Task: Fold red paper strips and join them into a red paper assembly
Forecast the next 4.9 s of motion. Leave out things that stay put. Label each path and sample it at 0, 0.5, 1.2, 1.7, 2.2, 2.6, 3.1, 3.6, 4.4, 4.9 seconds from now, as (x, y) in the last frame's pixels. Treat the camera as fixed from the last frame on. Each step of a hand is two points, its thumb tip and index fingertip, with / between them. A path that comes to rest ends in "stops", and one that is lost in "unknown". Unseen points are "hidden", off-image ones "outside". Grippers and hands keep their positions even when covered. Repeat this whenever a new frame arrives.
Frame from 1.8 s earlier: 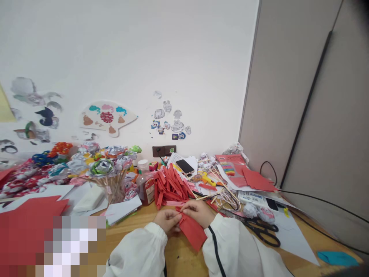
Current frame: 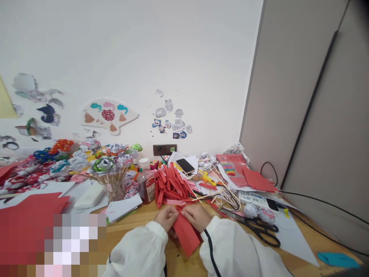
red paper piece folded into a strip: (186, 232) (186, 229) (187, 228) (188, 227) (188, 227) (188, 225) (188, 225) (187, 227) (188, 228) (185, 219)
right hand: (183, 212)/(182, 216) (184, 214)/(180, 214) (182, 213)/(181, 213) (182, 213)/(181, 214) (182, 213)/(181, 214) (185, 210)/(184, 211) (184, 210)/(183, 211) (184, 211)/(182, 213) (182, 214)/(182, 213) (184, 209)/(183, 207)

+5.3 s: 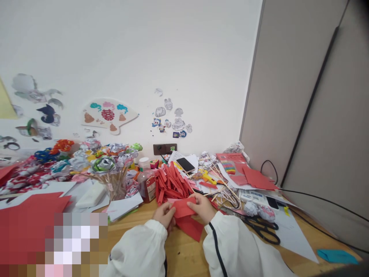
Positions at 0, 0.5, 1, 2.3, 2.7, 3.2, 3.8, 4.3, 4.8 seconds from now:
red paper piece folded into a strip: (183, 208) (181, 211) (179, 209) (177, 217) (177, 216) (178, 217) (178, 219) (178, 220) (183, 224)
left hand: (179, 205)/(173, 213) (182, 210)/(180, 213) (181, 208)/(180, 207) (179, 210)/(181, 207) (180, 209)/(181, 207) (181, 211)/(183, 211) (181, 212)/(183, 214) (181, 211)/(180, 215) (178, 203)/(183, 213)
right hand: (188, 203)/(187, 201) (188, 202)/(185, 199) (191, 199)/(186, 197) (188, 200)/(185, 211) (189, 200)/(185, 206) (186, 207)/(183, 211) (183, 212)/(183, 211) (182, 213)/(183, 211) (185, 207)/(184, 208)

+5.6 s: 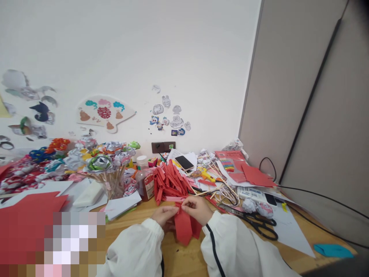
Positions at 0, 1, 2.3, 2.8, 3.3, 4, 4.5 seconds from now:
red paper piece folded into a strip: (183, 225) (183, 229) (181, 204) (181, 202) (182, 207) (182, 214) (183, 215)
left hand: (179, 208)/(180, 213) (182, 211)/(177, 216) (176, 204)/(177, 207) (173, 202)/(177, 194) (176, 203)/(180, 198) (181, 209)/(181, 207) (182, 210)/(181, 211)
right hand: (184, 208)/(182, 209) (183, 210)/(181, 211) (188, 199)/(187, 204) (191, 197)/(187, 193) (190, 199)/(185, 199) (185, 208)/(182, 208) (184, 210)/(183, 210)

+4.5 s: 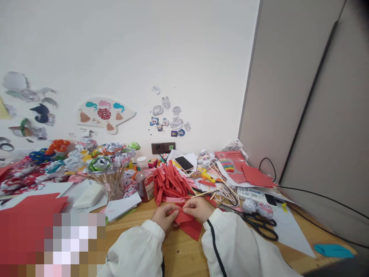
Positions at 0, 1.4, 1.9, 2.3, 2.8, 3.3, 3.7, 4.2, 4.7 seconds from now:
red paper piece folded into a strip: (183, 216) (179, 203) (179, 203) (180, 203) (180, 210) stops
left hand: (182, 210)/(181, 211) (177, 204)/(175, 202) (174, 202)/(173, 199) (175, 202)/(174, 203) (182, 209)/(179, 209) (179, 210)/(176, 211) (178, 206)/(175, 208) (180, 210)/(177, 206) (180, 210)/(178, 212)
right hand: (184, 211)/(183, 210) (183, 208)/(182, 206) (189, 199)/(184, 196) (188, 201)/(184, 202) (182, 210)/(179, 211) (186, 210)/(186, 211) (185, 210)/(182, 207) (185, 207)/(182, 206) (185, 209)/(185, 210)

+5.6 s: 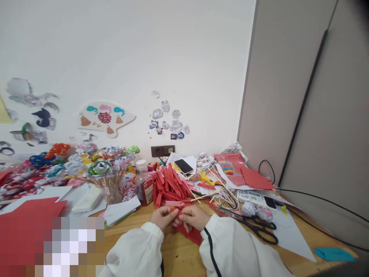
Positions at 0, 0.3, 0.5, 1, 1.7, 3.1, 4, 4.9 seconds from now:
red paper piece folded into a strip: (178, 213) (178, 209) (179, 206) (177, 207) (182, 210) (181, 210) (177, 208) (178, 202)
flat red paper rectangle: (191, 232) (191, 232) (191, 232) (191, 232) (188, 226) (182, 215) (176, 218) (176, 219)
left hand: (180, 210)/(176, 217) (175, 206)/(172, 212) (170, 202)/(170, 208) (171, 202)/(170, 209) (180, 236)/(184, 225) (179, 213)/(178, 217) (176, 202)/(178, 204) (175, 205)/(180, 206)
right hand: (180, 215)/(182, 224) (183, 211)/(184, 220) (186, 207)/(191, 215) (185, 209)/(186, 216) (189, 213)/(188, 206) (189, 211)/(190, 214) (180, 207)/(179, 210) (176, 213)/(177, 212)

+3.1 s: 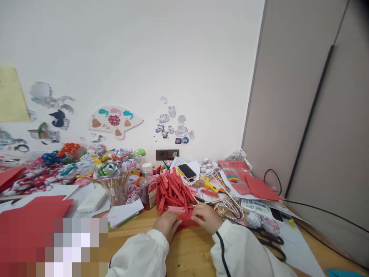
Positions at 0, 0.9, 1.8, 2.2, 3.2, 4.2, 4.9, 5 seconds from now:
red paper piece folded into a strip: (184, 216) (180, 213) (182, 208) (184, 207) (182, 215) (180, 221) stops
flat red paper rectangle: (186, 222) (180, 224) (180, 226) (180, 225) (181, 239) stops
left hand: (182, 219)/(180, 223) (180, 207)/(181, 210) (178, 210)/(183, 211) unknown
right hand: (192, 217)/(193, 221) (184, 213)/(182, 216) (179, 219)/(180, 218) (182, 214)/(179, 214) (184, 218)/(184, 224) (185, 209)/(186, 214) stops

